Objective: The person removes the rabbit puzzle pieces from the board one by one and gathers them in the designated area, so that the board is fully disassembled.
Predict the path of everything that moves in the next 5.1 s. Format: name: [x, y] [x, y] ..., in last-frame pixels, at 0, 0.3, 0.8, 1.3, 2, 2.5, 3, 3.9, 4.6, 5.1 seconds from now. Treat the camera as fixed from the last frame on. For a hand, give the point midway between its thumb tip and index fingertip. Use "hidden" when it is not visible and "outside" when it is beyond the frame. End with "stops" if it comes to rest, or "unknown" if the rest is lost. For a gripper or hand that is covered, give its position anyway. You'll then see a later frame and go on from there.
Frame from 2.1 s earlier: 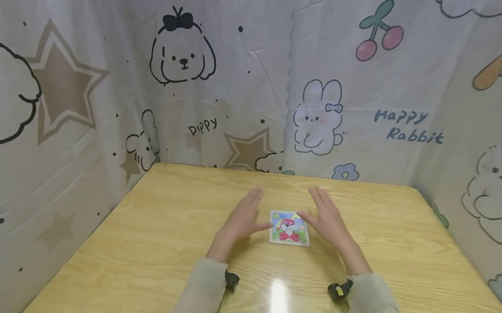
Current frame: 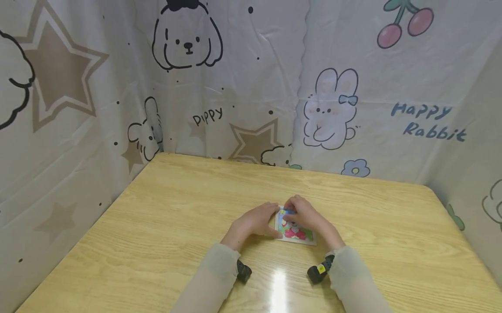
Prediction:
blue puzzle piece with yellow-green sun: [283, 212] [283, 211] [284, 212] [284, 212] [283, 211] [286, 213] [302, 212] [321, 217] stops
right hand: [283, 211] [283, 211] [283, 211] [283, 210] [284, 208] [290, 206] [302, 208] [323, 213] stops

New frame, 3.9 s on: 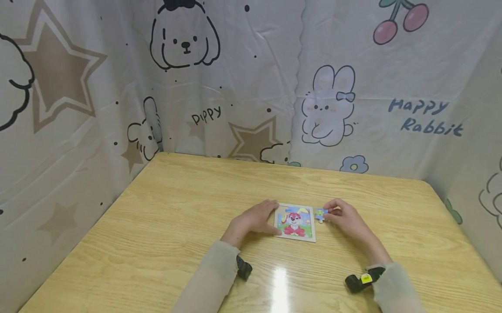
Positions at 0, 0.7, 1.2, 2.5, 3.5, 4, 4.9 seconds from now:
right hand: [321, 210] [324, 211] [324, 211] [288, 209] [287, 209] [289, 208] [292, 206]

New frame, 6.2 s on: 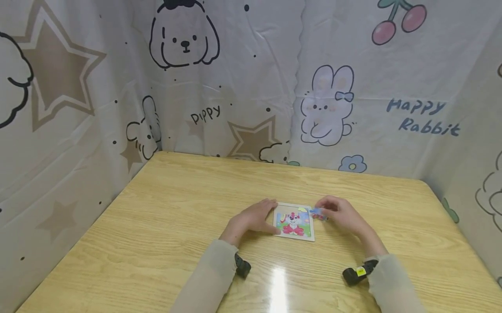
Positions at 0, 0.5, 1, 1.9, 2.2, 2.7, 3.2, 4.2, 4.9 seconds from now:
blue puzzle piece with red patch: [315, 211] [328, 214] [336, 216] [338, 216] [335, 216] hidden hidden hidden hidden
right hand: [315, 207] [326, 210] [335, 213] [335, 212] [331, 209] [311, 210] [300, 212] [298, 212] [301, 208]

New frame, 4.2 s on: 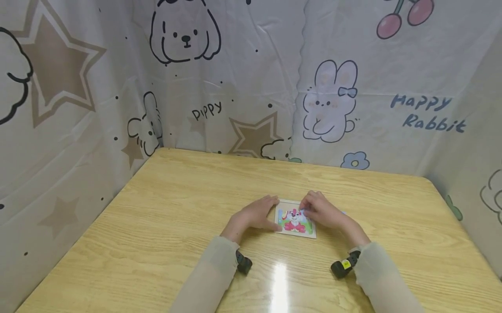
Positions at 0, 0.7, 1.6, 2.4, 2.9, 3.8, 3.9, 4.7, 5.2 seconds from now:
blue puzzle piece with yellow patch: [304, 209] [305, 207] [305, 208] [307, 210] [313, 209] [335, 212] [338, 212] [356, 216] [357, 217]
right hand: [300, 209] [302, 205] [303, 204] [306, 202] [312, 202] [333, 205] [336, 206] [353, 209] [353, 210]

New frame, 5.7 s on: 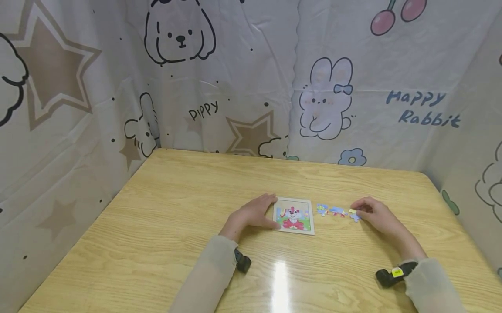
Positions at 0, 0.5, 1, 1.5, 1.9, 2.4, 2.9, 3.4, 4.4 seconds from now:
puzzle piece with rabbit ear: [281, 212] [281, 212] [281, 212] [281, 212] [281, 213] [281, 212] [281, 211] [281, 211] [304, 215]
right hand: [351, 207] [331, 204] [302, 205] [284, 208] [282, 209] [282, 208] [281, 208] [281, 207] [304, 210]

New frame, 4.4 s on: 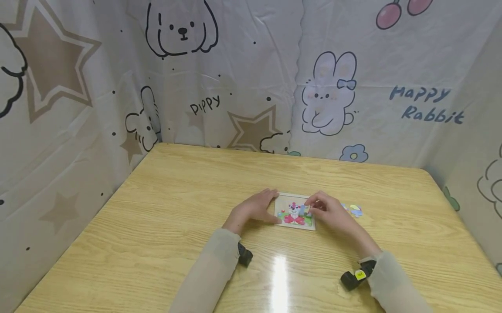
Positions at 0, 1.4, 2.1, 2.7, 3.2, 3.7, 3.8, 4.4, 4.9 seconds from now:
puzzle piece with rabbit ear: [305, 210] [325, 219] hidden hidden hidden hidden hidden hidden [325, 219]
puzzle piece with rabbit face: [294, 210] [294, 210] [294, 210] [294, 209] [292, 207] [300, 208] [304, 209] [323, 213] [336, 219]
right hand: [306, 206] [323, 213] [295, 206] [292, 205] [291, 203] [301, 202] [304, 203] [323, 206] [337, 210]

